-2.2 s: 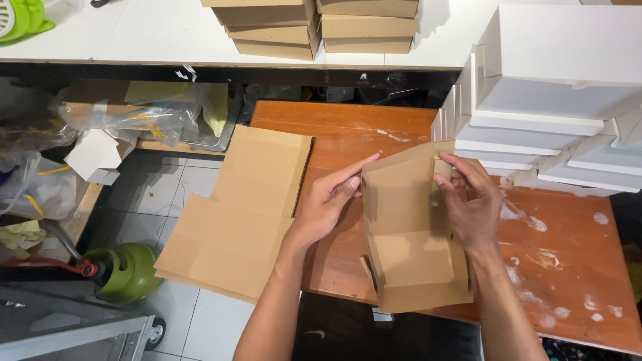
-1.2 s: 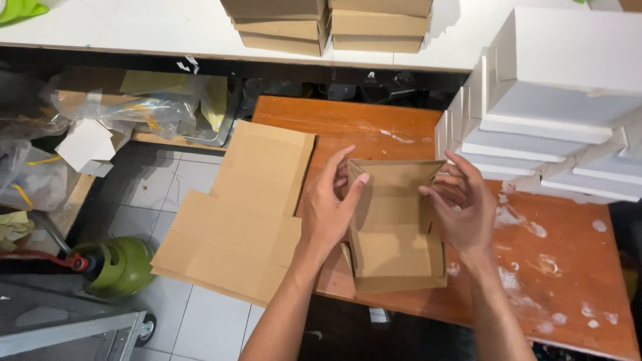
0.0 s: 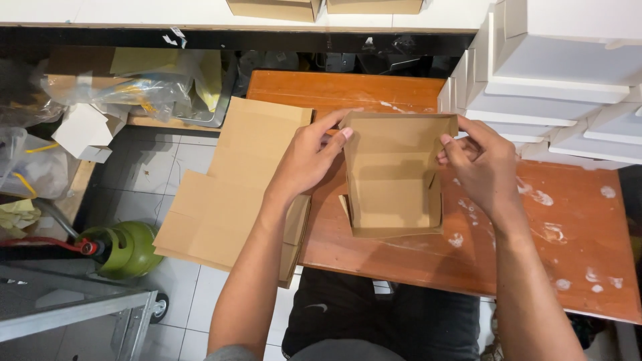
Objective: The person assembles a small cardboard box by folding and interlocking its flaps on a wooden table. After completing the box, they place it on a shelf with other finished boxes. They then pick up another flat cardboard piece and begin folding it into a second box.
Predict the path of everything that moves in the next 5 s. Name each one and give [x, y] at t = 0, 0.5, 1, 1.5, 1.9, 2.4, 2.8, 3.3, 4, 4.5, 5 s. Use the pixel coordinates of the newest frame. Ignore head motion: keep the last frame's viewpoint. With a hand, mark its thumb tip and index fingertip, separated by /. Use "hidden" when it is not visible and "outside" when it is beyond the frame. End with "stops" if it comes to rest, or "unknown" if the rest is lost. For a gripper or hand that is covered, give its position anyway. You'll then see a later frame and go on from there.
small brown cardboard box: [396, 175] [390, 176] [392, 181] [385, 180] [389, 183] [382, 192] [383, 202] [381, 198] [382, 198] [384, 190] [394, 187]
left hand: [348, 133]/[356, 111] [333, 135]/[343, 115] [346, 123]/[352, 106] [342, 154]/[343, 153] [346, 149]/[349, 152] [339, 159]/[337, 139] [335, 220]/[327, 191] [347, 211]/[343, 192] [343, 202]/[337, 179] [326, 212]/[342, 183] [349, 206]/[353, 182]
right hand: [448, 140]/[451, 118] [450, 139]/[440, 119] [463, 129]/[451, 113] [435, 157]/[436, 152] [439, 151]/[434, 146] [440, 174]/[431, 163] [441, 196]/[427, 176] [432, 215]/[417, 196] [435, 226]/[421, 200] [415, 225]/[417, 190] [424, 221]/[433, 186]

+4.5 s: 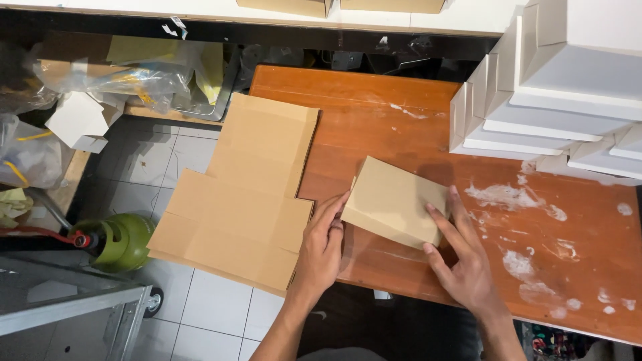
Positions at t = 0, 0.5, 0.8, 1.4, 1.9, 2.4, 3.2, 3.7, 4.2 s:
small brown cardboard box: [395, 204] [405, 200] [407, 197] [426, 217] [425, 232] [421, 229] [416, 204] [415, 199] [409, 192]
left hand: [333, 224]/[350, 194] [358, 220]/[363, 194] [362, 219]/[370, 194] [420, 253]/[408, 214] [359, 221]/[365, 171] [363, 213]/[356, 179] [401, 223]/[379, 166] [403, 222]/[390, 163] [398, 215]/[392, 167]
right hand: [426, 242]/[430, 206] [436, 237]/[446, 200] [434, 231]/[446, 201] [487, 211]/[479, 181] [502, 300]/[496, 205] [454, 271]/[481, 210] [482, 222]/[460, 182] [446, 217]/[465, 173] [438, 216]/[446, 185]

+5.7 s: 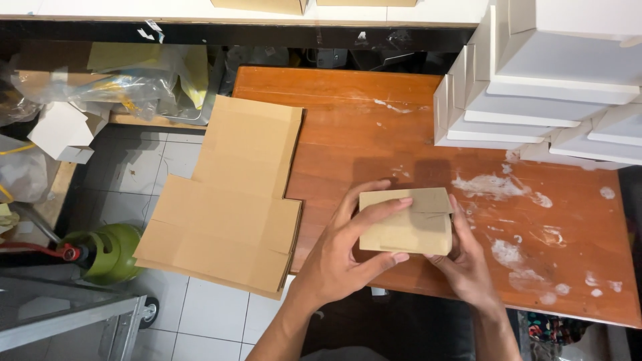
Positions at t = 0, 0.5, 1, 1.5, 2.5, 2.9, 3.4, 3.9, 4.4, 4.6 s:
small brown cardboard box: [405, 221] [417, 207] [406, 206] [398, 202] [374, 215] [406, 221] [401, 200] [400, 199] [405, 198] [409, 199]
left hand: [404, 254]/[407, 203] [392, 222]/[392, 178] [358, 200]/[370, 177] [340, 192]/[347, 159] [292, 209]/[323, 179] [359, 232]/[373, 194] [361, 222]/[360, 197] [355, 218]/[361, 197] [359, 221]/[367, 210] [362, 225]/[367, 214]
right hand: [426, 249]/[449, 198] [442, 220]/[431, 203] [460, 220]/[463, 184] [459, 213]/[453, 174] [433, 235]/[431, 191] [456, 240]/[448, 215] [434, 235]/[433, 210] [432, 234]/[430, 210] [437, 230]/[436, 208] [444, 230]/[444, 209]

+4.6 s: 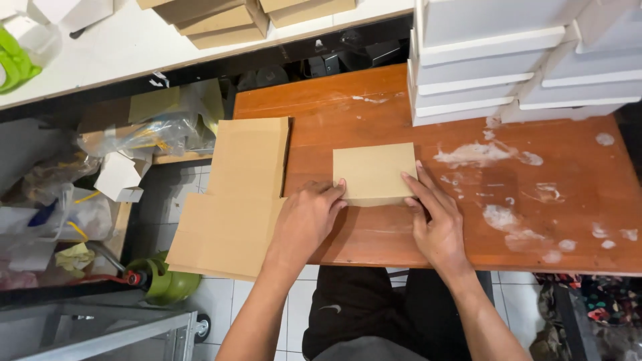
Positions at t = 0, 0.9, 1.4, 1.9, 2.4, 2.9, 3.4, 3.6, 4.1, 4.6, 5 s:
small brown cardboard box: [374, 174] [388, 174] [386, 172] [374, 174] [342, 169] [320, 74] [381, 13] outside outside [377, 8] [389, 15]
left hand: [340, 206]/[344, 196] [379, 202]/[390, 175] [381, 200]/[391, 174] [376, 205]/[381, 174] [346, 221]/[321, 163] [322, 142]/[279, 62] [344, 92]/outside [378, 71]/outside [301, 40]/outside [268, 38]/outside [277, 48]/[330, 11]
right hand: [408, 196]/[402, 176] [422, 199]/[428, 169] [421, 201]/[425, 169] [415, 200]/[414, 169] [351, 197]/[350, 163] [335, 103]/[333, 14] outside outside outside [461, 2]/outside outside

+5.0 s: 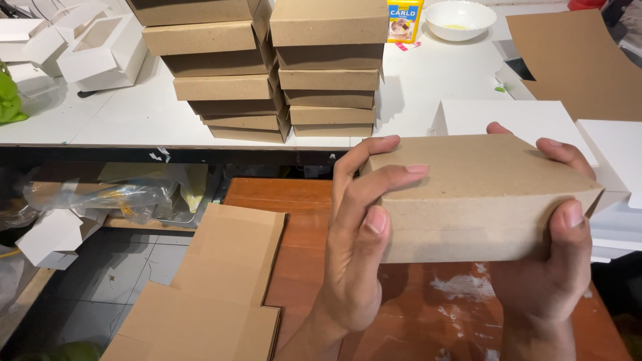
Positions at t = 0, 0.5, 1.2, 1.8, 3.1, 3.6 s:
small brown cardboard box: [476, 198] [467, 200] [466, 213] [488, 210] [460, 201] [445, 222]
left hand: [373, 212]/[420, 182] [379, 222]/[410, 163] [449, 287]/[458, 191] [505, 303]/[516, 248] [345, 207]/[387, 146] [357, 237]/[393, 188]
right hand: [567, 207]/[542, 146] [551, 198]/[522, 155] [577, 186]/[526, 158] [606, 179]/[557, 149] [516, 274]/[541, 209] [546, 269]/[542, 205]

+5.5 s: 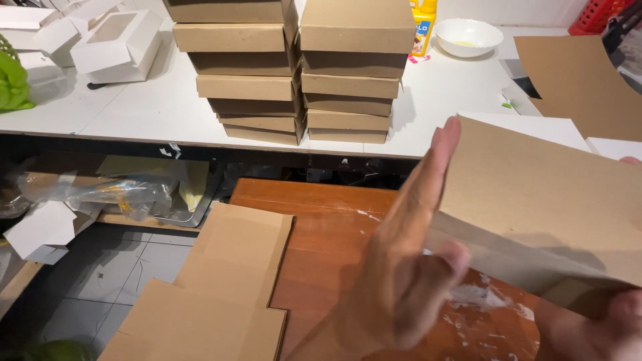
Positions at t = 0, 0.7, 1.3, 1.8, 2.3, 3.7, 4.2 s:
small brown cardboard box: [542, 216] [446, 179] [436, 195] [374, 169] [358, 168] hidden hidden
left hand: [453, 245]/[443, 137] [328, 299]/[324, 122] [380, 281]/[339, 136] [318, 221]/[283, 129] [349, 237]/[270, 140] [424, 265]/[431, 247] [420, 258]/[435, 238]
right hand: outside/[605, 187] [586, 230]/[559, 137] [537, 263]/[543, 169] [425, 233]/[419, 125] [430, 220]/[425, 122] unknown

